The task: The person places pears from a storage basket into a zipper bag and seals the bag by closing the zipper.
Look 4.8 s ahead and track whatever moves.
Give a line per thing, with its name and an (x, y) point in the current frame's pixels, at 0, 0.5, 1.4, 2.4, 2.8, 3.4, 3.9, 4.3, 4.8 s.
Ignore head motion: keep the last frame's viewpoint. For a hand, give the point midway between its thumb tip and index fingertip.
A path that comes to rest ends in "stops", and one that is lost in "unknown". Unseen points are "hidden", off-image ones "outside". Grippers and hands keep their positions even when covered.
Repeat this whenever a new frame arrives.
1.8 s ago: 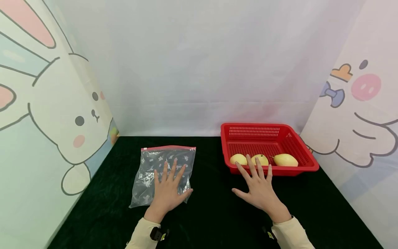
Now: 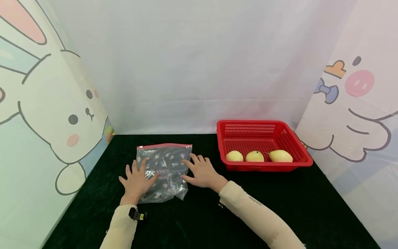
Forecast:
clear zipper bag with red seal: (163, 172) (163, 172) (166, 172) (177, 158) (180, 154) (187, 152) (191, 143) (195, 143) (197, 148)
left hand: (149, 168) (146, 172) (149, 170) (160, 158) (165, 160) (163, 163) (168, 166) (169, 156) (184, 151)
right hand: (180, 170) (175, 177) (178, 180) (194, 135) (198, 129) (199, 129) (201, 127) (203, 134) (203, 145)

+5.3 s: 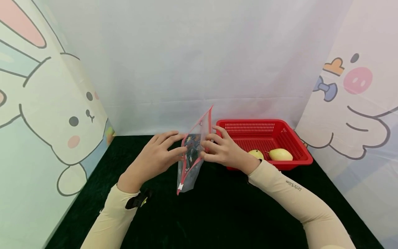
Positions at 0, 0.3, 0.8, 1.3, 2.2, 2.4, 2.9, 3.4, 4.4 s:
clear zipper bag with red seal: (193, 151) (193, 152) (187, 150) (180, 155) (167, 170) (169, 171) (173, 171) stops
left hand: (186, 158) (180, 158) (168, 151) (156, 151) (167, 158) (171, 160) (176, 161) stops
right hand: (202, 152) (203, 156) (205, 159) (203, 163) (195, 181) (194, 183) (194, 185) (198, 183) (239, 148)

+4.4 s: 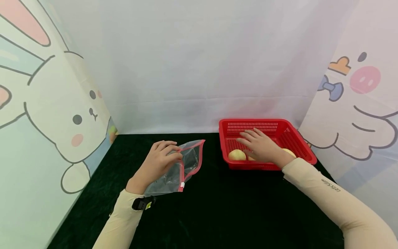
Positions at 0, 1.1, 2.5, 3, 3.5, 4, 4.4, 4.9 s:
clear zipper bag with red seal: (175, 168) (175, 168) (176, 169) (176, 169) (177, 169) (178, 169) (180, 169) (181, 173)
yellow pear: (287, 154) (282, 156) (279, 148) (272, 140) (255, 137) (233, 145) (215, 154) (200, 158)
right hand: (242, 148) (277, 152) (275, 149) (268, 141) (253, 140) (230, 152) (213, 162) (197, 168)

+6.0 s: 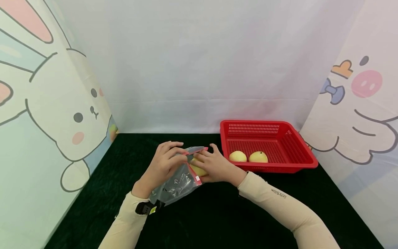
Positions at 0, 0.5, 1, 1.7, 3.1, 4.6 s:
yellow pear: (198, 167) (197, 170) (174, 175) stops
right hand: (193, 174) (195, 175) (196, 174) (199, 172) (248, 151) (261, 155)

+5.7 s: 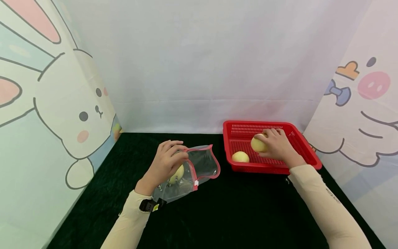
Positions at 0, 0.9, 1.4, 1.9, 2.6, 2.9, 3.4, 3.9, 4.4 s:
yellow pear: (261, 143) (234, 150) (217, 159) (208, 164) (202, 169) (202, 170) (189, 177) stops
right hand: (258, 147) (232, 156) (216, 168) (206, 174) (201, 178) (201, 179) (202, 180) (203, 181) (210, 180)

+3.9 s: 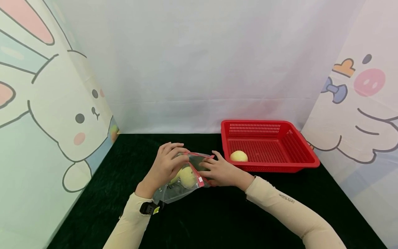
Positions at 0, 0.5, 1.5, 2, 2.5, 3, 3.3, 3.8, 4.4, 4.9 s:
yellow pear: (239, 157) (239, 157) (239, 157) (239, 155) (239, 153) (239, 153) (239, 153) (239, 154) (240, 147) (241, 143)
right hand: (203, 181) (209, 180) (237, 155) (238, 156) (241, 154) (241, 154) (239, 155) (237, 156) (241, 150) (243, 147)

